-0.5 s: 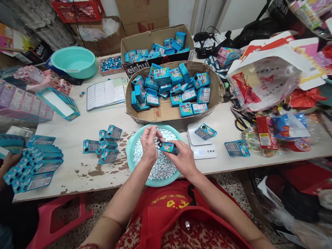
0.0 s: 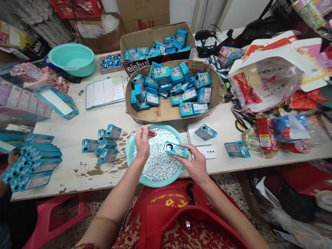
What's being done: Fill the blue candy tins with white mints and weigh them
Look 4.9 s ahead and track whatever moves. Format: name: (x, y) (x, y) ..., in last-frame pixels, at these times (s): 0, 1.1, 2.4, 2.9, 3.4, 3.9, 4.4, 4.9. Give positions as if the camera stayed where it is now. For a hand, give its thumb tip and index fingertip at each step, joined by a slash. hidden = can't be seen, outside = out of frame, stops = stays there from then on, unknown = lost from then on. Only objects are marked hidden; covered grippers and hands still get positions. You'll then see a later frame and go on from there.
blue candy tin: (176, 149) (164, 155) (167, 151) (168, 151) (169, 151) (171, 152) (225, 162) (218, 137)
blue candy tin: (206, 132) (206, 132) (206, 132) (206, 132) (206, 132) (206, 132) (206, 132) (199, 120)
handful of white mints: hidden (149, 146) (156, 145) (157, 146) (157, 144) (150, 143) hidden hidden
left hand: (151, 129)/(154, 129) (147, 136)/(148, 138) (151, 126)/(154, 134) (153, 128)/(156, 136) (153, 127)/(156, 136) (150, 133)/(151, 137) (192, 126)/(188, 131) (196, 125)/(198, 124)
right hand: (174, 155)/(178, 145) (161, 158)/(162, 150) (164, 154)/(165, 146) (164, 154)/(165, 146) (167, 155)/(168, 147) (170, 158)/(174, 148) (223, 164)/(227, 159) (216, 138)/(221, 136)

